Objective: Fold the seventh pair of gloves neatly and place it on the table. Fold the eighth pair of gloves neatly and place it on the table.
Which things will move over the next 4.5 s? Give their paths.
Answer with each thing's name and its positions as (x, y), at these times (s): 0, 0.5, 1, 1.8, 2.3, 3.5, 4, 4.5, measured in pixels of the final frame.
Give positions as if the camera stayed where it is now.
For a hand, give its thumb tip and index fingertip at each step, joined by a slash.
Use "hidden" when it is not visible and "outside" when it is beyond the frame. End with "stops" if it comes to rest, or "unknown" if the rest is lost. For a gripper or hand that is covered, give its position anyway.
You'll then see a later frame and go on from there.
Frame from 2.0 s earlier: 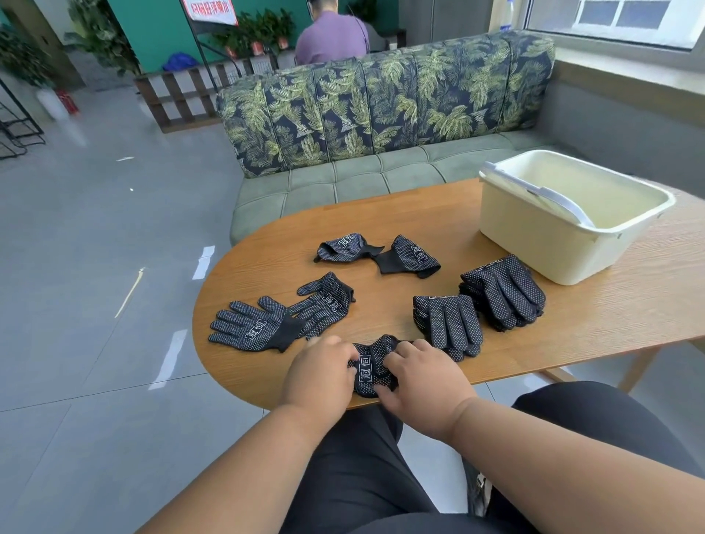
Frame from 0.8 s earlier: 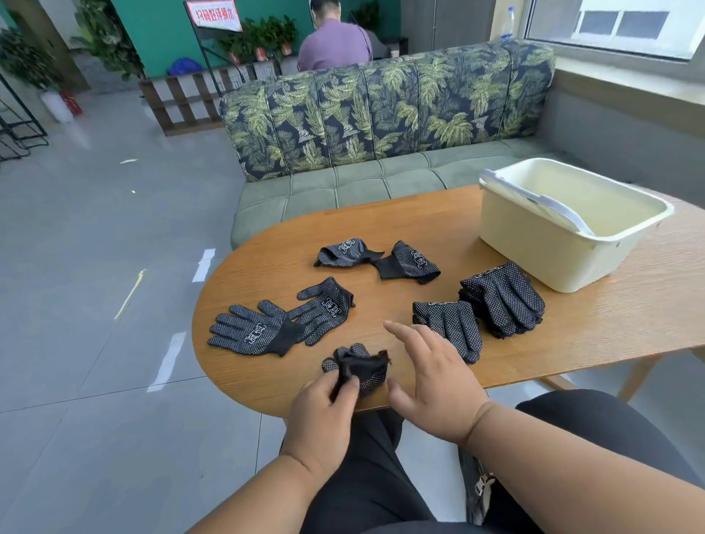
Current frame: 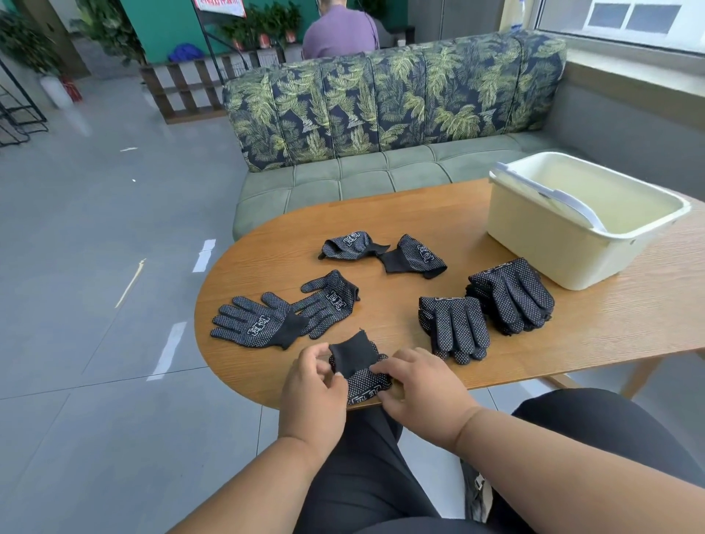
folded pair of black dotted gloves: (359, 368) (362, 372) (389, 338) (456, 311) (442, 308) (421, 296) stops
black dotted work glove: (350, 247) (350, 247) (350, 247) (350, 247) (350, 247) (350, 247) (352, 242) (333, 257)
left hand: (336, 369)/(327, 343) (366, 393)/(358, 356) (377, 346)/(379, 342) (443, 304)/(444, 306) (433, 314)/(431, 326) (382, 281)/(378, 270) (369, 274)/(365, 259) (306, 242)/(317, 230)
right hand: (381, 394)/(373, 372) (380, 398)/(374, 364) (397, 334)/(409, 337) (470, 323)/(478, 303) (446, 333)/(454, 310) (434, 341)/(428, 309) (432, 338)/(429, 307) (435, 336)/(430, 304)

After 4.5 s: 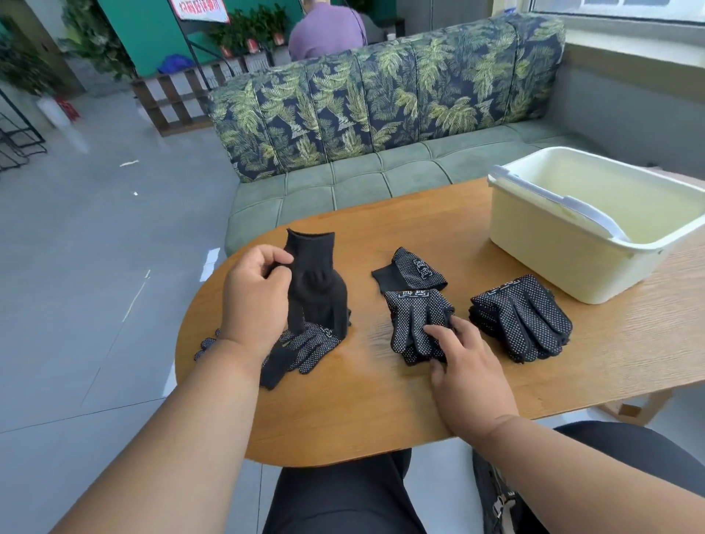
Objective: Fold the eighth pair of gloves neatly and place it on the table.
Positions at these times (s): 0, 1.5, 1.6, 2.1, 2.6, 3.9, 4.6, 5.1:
black dotted work glove: (315, 286) (362, 405) (361, 403) (354, 403) (376, 428) (358, 437) stops
black dotted work glove: (313, 346) (320, 313) (317, 312) (271, 329) (351, 383) (356, 401) stops
left hand: (281, 274)/(291, 261) (356, 351)/(350, 328) (347, 344)/(338, 321) (261, 318)/(238, 291) (345, 418)/(368, 391) (297, 437)/(311, 421) (312, 410)/(307, 415) (305, 403)/(299, 406)
right hand: (436, 366)/(429, 330) (401, 409)/(420, 416) (401, 414)/(407, 406) (404, 416)/(389, 389) (405, 409)/(406, 396) (405, 438)/(394, 392) stops

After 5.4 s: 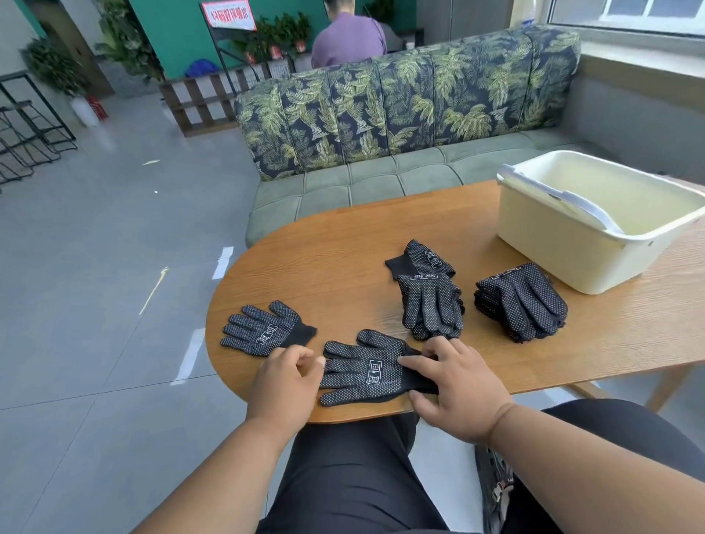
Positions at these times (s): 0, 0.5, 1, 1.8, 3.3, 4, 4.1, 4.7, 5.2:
black dotted work glove: (370, 369) (376, 366) (380, 365) (374, 372) (391, 374) (392, 364) stops
left hand: (319, 357)/(316, 357) (369, 360)/(358, 325) (380, 373)/(357, 330) (369, 325)/(364, 335) (399, 374)/(400, 355) (400, 364)/(382, 321) (401, 366)/(383, 323) (403, 379)/(390, 332) (405, 380)/(390, 332)
right hand: (410, 395)/(403, 360) (409, 395)/(403, 359) (407, 376)/(403, 353) (411, 384)/(405, 353) (413, 382)/(410, 347) (413, 384)/(411, 349) (414, 384)/(410, 349) (413, 383)/(409, 348) (413, 383)/(405, 357)

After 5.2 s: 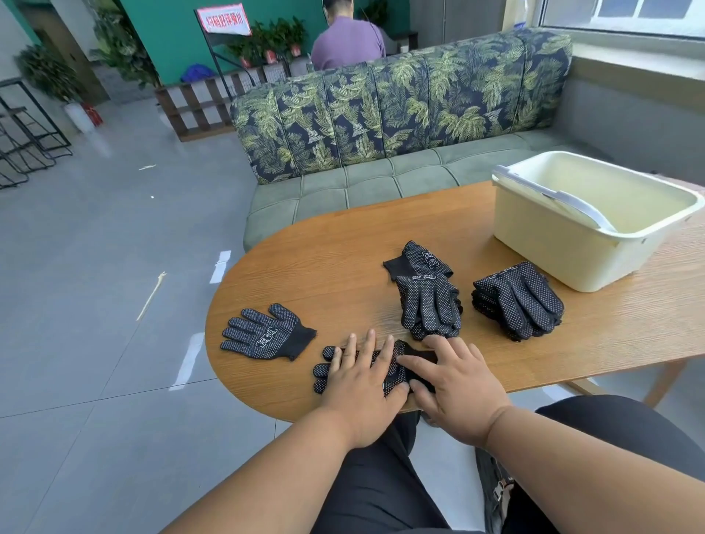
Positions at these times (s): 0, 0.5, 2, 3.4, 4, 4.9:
black dotted work glove: (392, 369) (372, 376) (372, 375) (391, 374) (382, 364) (377, 360)
left hand: (405, 380)/(389, 333) (330, 375)/(313, 385) (336, 386)/(326, 383) (366, 373)/(380, 355) (396, 389)/(388, 382) (367, 364)/(371, 355)
right hand: (413, 383)/(404, 357) (411, 380)/(405, 359) (413, 380)/(405, 359) (421, 397)/(405, 359) (410, 378)/(406, 355) (405, 389)/(391, 371)

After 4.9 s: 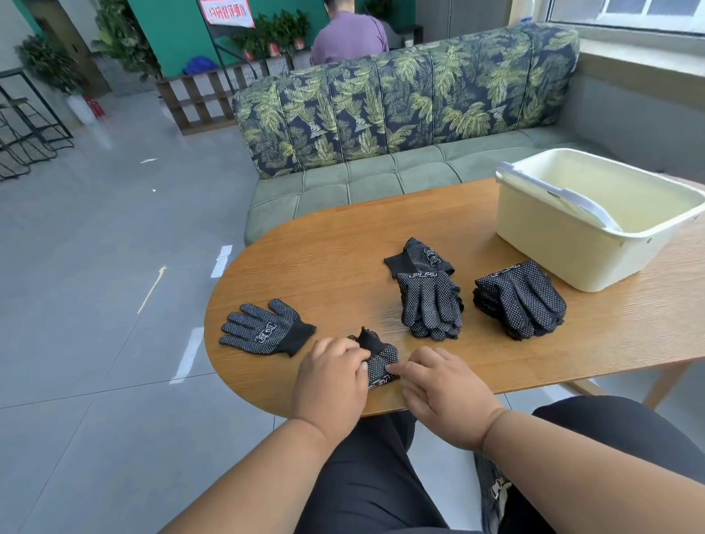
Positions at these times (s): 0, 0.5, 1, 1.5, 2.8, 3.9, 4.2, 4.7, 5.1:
black dotted work glove: (376, 358) (370, 358) (387, 349) (428, 282) (427, 298) stops
black dotted work glove: (419, 257) (419, 257) (419, 257) (419, 257) (419, 257) (314, 301) (345, 340) (354, 338) (359, 348)
left hand: (366, 361)/(370, 352) (363, 372)/(363, 346) (386, 366)/(379, 349) (407, 274)/(411, 278) (382, 286)/(404, 273) (340, 332)/(354, 299) (385, 385)/(384, 364) (391, 369)/(397, 349) (394, 371)/(395, 346)
right hand: (404, 387)/(390, 368) (401, 383)/(385, 352) (407, 350)/(407, 346) (444, 342)/(449, 352) (438, 352)/(446, 356) (438, 358)/(444, 360) (436, 364)/(439, 362) (424, 370)/(429, 352) (426, 374)/(409, 358)

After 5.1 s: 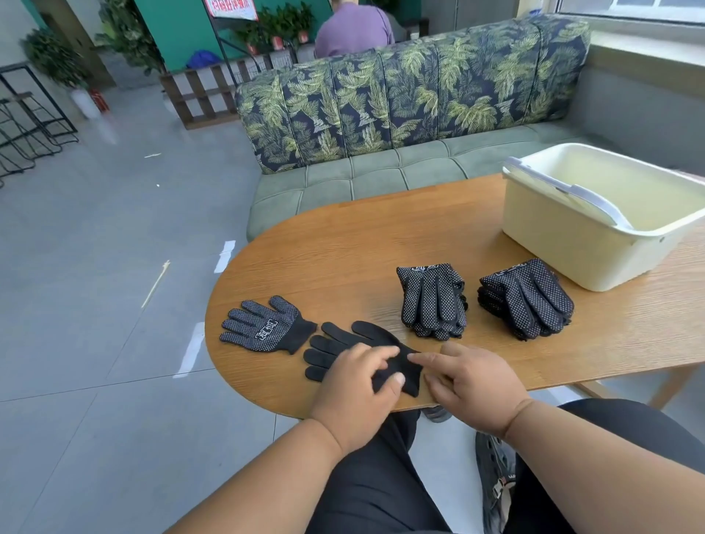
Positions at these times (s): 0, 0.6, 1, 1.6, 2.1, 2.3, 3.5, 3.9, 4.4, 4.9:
black dotted work glove: (361, 347) (369, 360) (411, 371) (400, 380) (412, 391) hidden hidden hidden hidden hidden
black dotted work glove: (267, 326) (275, 315) (357, 347) (360, 344) (373, 354) (375, 355) (377, 359) stops
left hand: (397, 371)/(398, 345) (273, 318)/(277, 325) (414, 376)/(404, 365) (372, 364)/(374, 355) (393, 387)/(394, 378) (377, 375)/(374, 357) (374, 360)/(355, 320) (396, 373)/(374, 323) (372, 324)/(351, 302) (371, 324)/(364, 325)
right hand: (429, 375)/(412, 357) (431, 374)/(420, 365) (432, 366)/(426, 363) (429, 369)/(429, 366) (425, 367)/(439, 369) (424, 373)/(438, 368) (419, 380)/(424, 351) (421, 380)/(418, 361) (418, 387)/(415, 371) (419, 383)/(404, 351)

